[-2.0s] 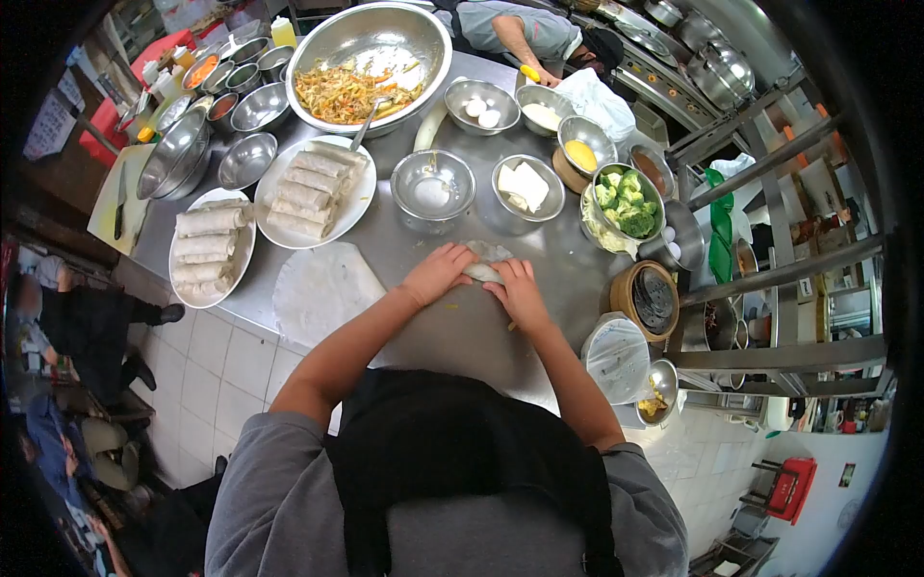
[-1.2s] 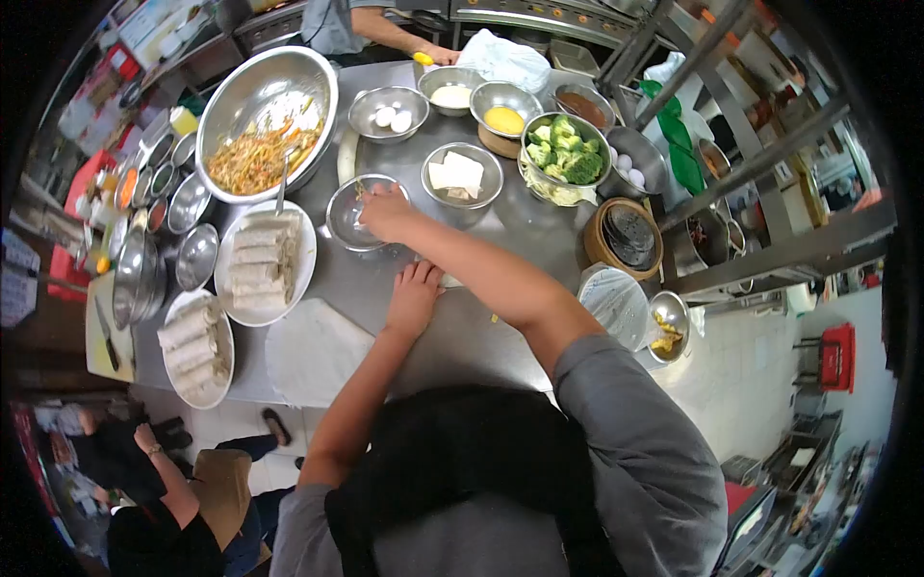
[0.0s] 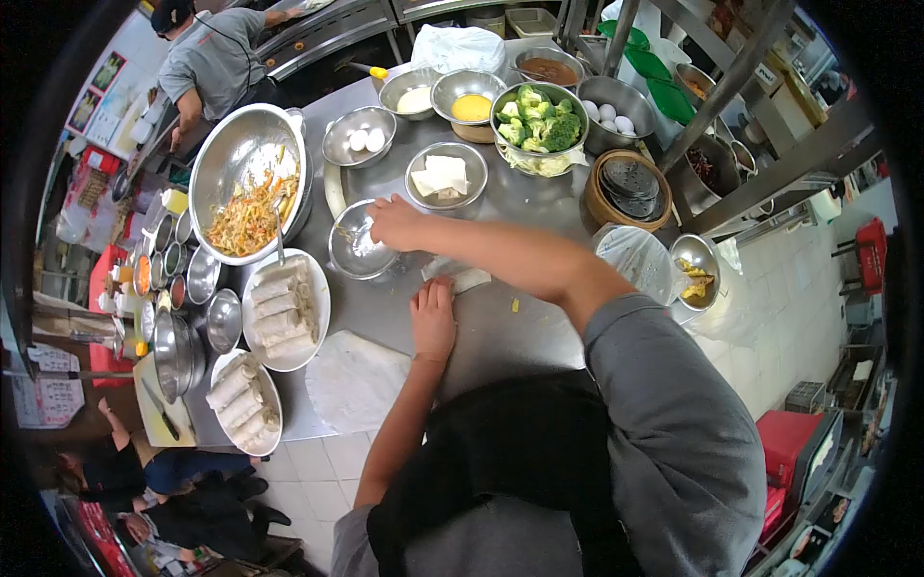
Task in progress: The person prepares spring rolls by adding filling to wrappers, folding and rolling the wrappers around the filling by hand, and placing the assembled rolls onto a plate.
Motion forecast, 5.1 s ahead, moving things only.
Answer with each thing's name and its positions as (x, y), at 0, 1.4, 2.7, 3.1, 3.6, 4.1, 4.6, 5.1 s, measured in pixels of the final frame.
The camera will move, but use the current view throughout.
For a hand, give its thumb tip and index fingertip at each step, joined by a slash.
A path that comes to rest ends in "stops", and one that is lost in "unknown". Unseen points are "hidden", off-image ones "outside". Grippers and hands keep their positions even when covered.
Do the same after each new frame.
left hand: (452, 298)/(447, 281) (449, 300)/(450, 279) (456, 296)/(451, 278) (455, 291)/(450, 275) (450, 297)/(448, 272) (448, 289)/(444, 268) (450, 283)/(452, 259) (445, 277)/(448, 256)
right hand: (385, 244)/(383, 242) (451, 266)/(441, 267) (487, 260)/(464, 248) (475, 291)/(460, 273) (471, 287)/(460, 271) (470, 281)/(463, 261) stops

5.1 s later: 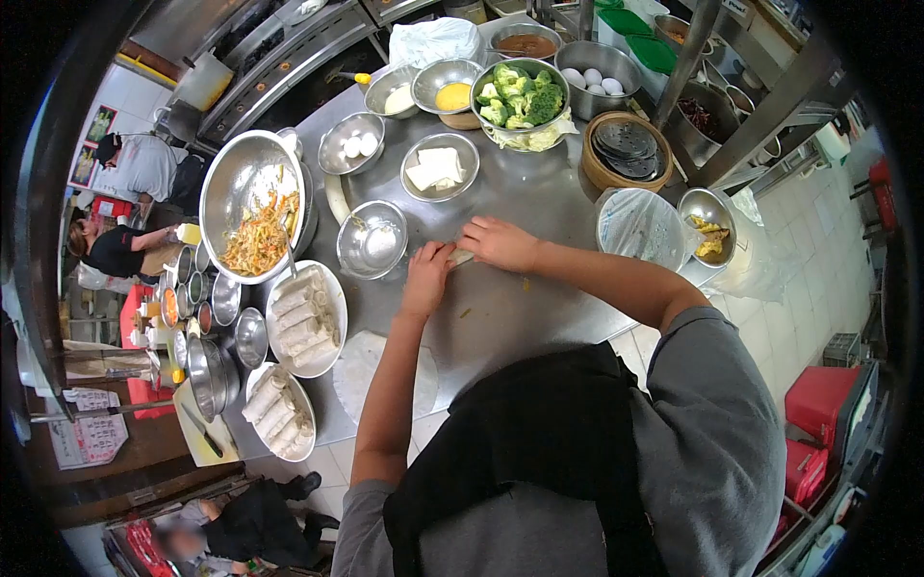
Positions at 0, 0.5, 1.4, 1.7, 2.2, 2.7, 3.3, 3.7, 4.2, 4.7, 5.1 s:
spring roll: (459, 255) (459, 250) (454, 244) (454, 245) (458, 256) (452, 252) (446, 282) (375, 337) (288, 323) (284, 312) (288, 314)
left hand: (452, 266)/(452, 245) (456, 268)/(450, 242) (448, 261)/(438, 238) (447, 262)/(436, 245) (444, 267)/(438, 257) (444, 264)/(432, 248) (444, 304)/(428, 284) (364, 359)/(352, 344) (270, 335)/(268, 327) (265, 323)/(257, 319) (357, 411)/(340, 408)
right hand: (477, 263)/(466, 248) (477, 257)/(459, 241) (474, 242)/(463, 231) (472, 238)/(467, 229) (472, 247)/(472, 240) (466, 254)/(454, 236) (460, 281)/(450, 272) (390, 340)/(375, 324) (298, 331)/(292, 312) (292, 312)/(287, 300) (401, 357)/(394, 340)

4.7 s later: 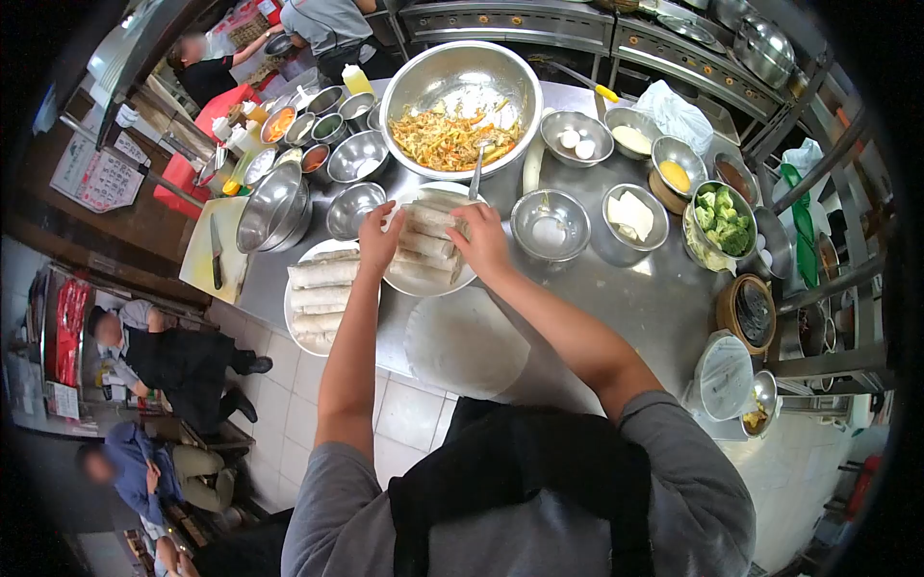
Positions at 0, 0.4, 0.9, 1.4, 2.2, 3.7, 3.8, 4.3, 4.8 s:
thin round spring roll wrapper: (465, 340) (467, 343) (498, 359) (618, 312) (601, 317) (582, 305) stops
metal spoon: (478, 169) (478, 169) (478, 169) (478, 169) (478, 169) (480, 168) (476, 145) (487, 108) (468, 137)
left hand: (401, 212)/(392, 202) (428, 354)/(414, 341) (457, 360)/(439, 344) (558, 321)/(554, 303) (554, 328)/(552, 316) (538, 343)/(559, 329) (534, 347)/(554, 336) (425, 229)/(423, 212) (414, 162)/(395, 155)
right hand: (452, 226)/(458, 213) (506, 337)/(509, 318) (525, 353)/(516, 335) (665, 317)/(670, 300) (639, 341)/(642, 335) (487, 186)/(498, 174) (466, 175)/(478, 166) (515, 115)/(503, 108) (483, 154)/(484, 151)

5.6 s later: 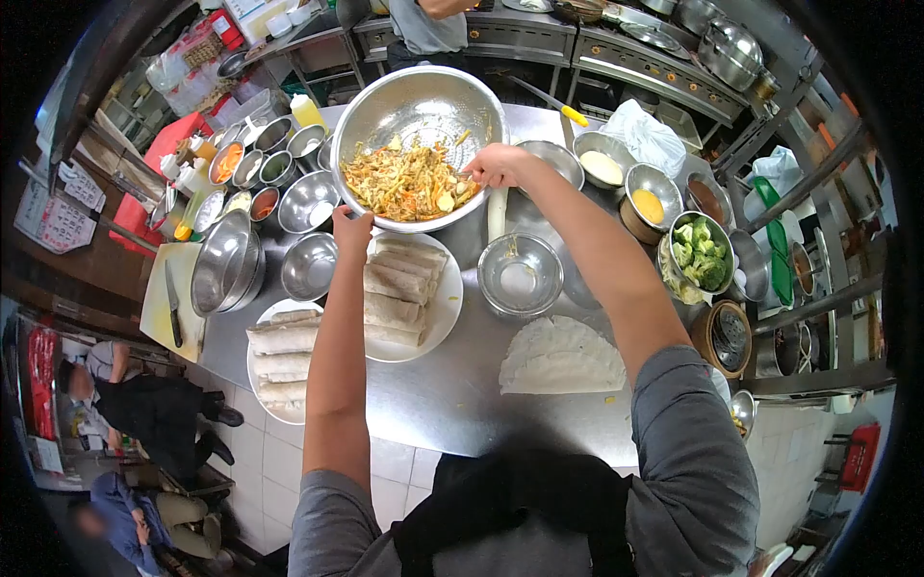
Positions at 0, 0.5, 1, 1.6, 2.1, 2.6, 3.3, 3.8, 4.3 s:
metal spoon: (462, 175) (453, 150) (440, 165) (451, 163) (445, 177) (444, 172) (439, 179) (440, 184) (456, 169)
portion of shredded vegetable filling: hidden hidden hidden hidden hidden hidden hidden (416, 175) (426, 155)
left hand: (371, 213)/(352, 207) (371, 213)/(352, 207) (372, 211)/(352, 207) (370, 204)/(346, 185) (395, 216)/(397, 196) (402, 195)/(407, 186) (403, 193)/(414, 176) (407, 181)/(399, 175) (395, 192)/(390, 172)
right hand: (465, 169)/(464, 178) (473, 156)/(463, 153) (453, 171)/(449, 172) (465, 163)/(462, 168) (460, 184)/(455, 180) (461, 173)/(457, 171) (448, 179)/(445, 182) (449, 180)/(460, 197) (465, 168)/(475, 185)

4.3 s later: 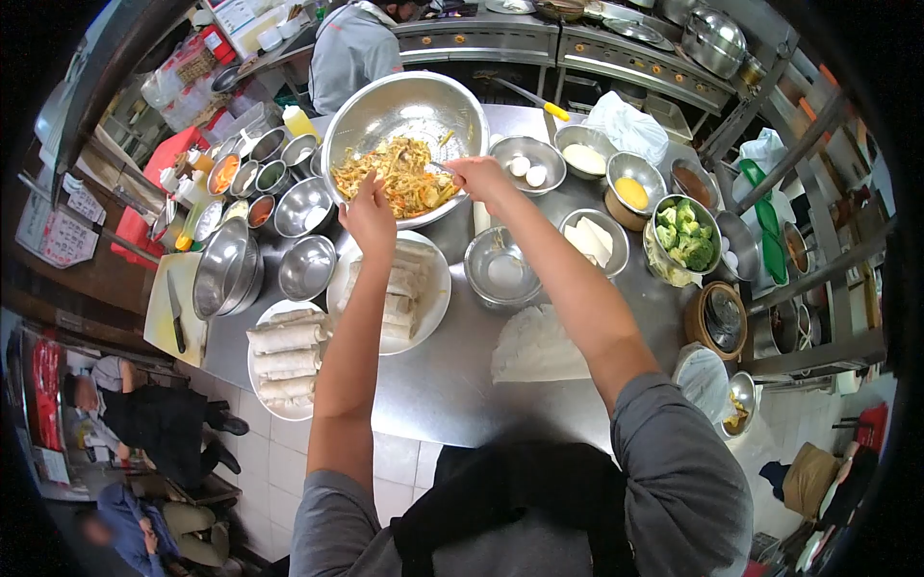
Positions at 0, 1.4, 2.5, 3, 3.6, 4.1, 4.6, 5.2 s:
metal spoon: (436, 166) (588, 347) (605, 300) (449, 185) (435, 206) stops
portion of shredded vegetable filling: (407, 154) (569, 354) (571, 354) (558, 358) (559, 358) (556, 356) (571, 359) (561, 356)
left hand: (381, 191)/(375, 173) (558, 374)/(566, 352) (555, 368)/(559, 347) (548, 376)/(549, 342) (546, 376)/(550, 342) (547, 369)/(548, 346) (558, 361)/(559, 351) (547, 372)/(554, 348)
right hand: (445, 165)/(454, 180) (613, 359)/(602, 348) (633, 332)/(626, 316) (462, 201)/(453, 186) (579, 364)/(578, 335) (563, 368)/(561, 347) (574, 356)/(574, 346) (568, 370)/(567, 346)

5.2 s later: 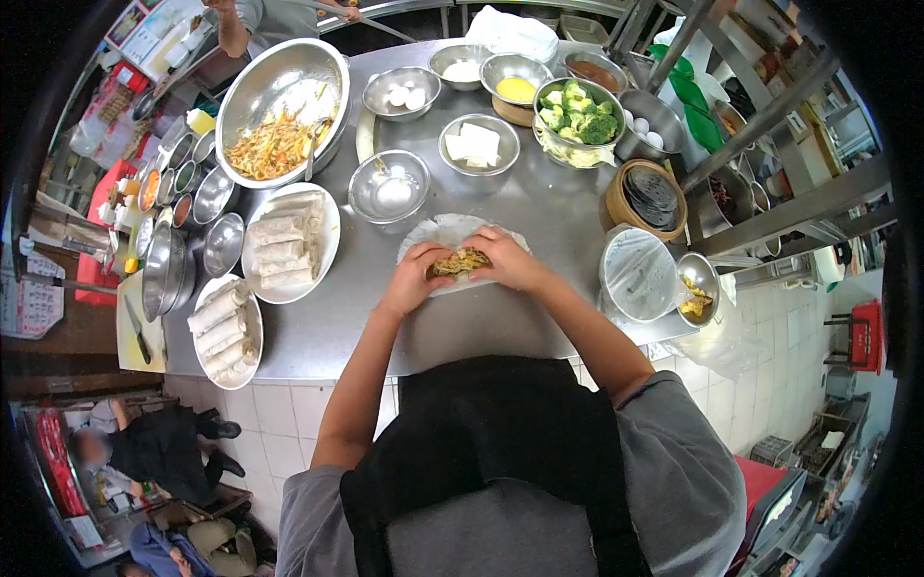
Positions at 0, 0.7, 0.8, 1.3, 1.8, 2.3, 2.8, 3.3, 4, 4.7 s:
thin round spring roll wrapper: (461, 251) (461, 251) (461, 251) (461, 251) (461, 251) (461, 251) (461, 251) (457, 250) (470, 245) (479, 247)
portion of shredded vegetable filling: (461, 261) (456, 264) (455, 264) (460, 262) (462, 262) (450, 265) (439, 265) (437, 269) (467, 260) (473, 260)
left hand: (451, 282)/(450, 254) (448, 279)/(448, 256) (450, 282)/(450, 256) (445, 282)/(445, 256) (445, 275)/(445, 255) (431, 262)/(432, 256) (417, 290)/(400, 292) (422, 276)/(412, 282) (460, 280)/(450, 260) (453, 276)/(457, 255)
right hand: (473, 275)/(464, 249) (465, 279)/(457, 254) (465, 280)/(455, 255) (485, 272)/(470, 245) (486, 265)/(475, 248) (455, 254)/(451, 242) (439, 283)/(431, 260) (437, 260)/(432, 254) (473, 265)/(462, 238) (514, 261)/(528, 247)

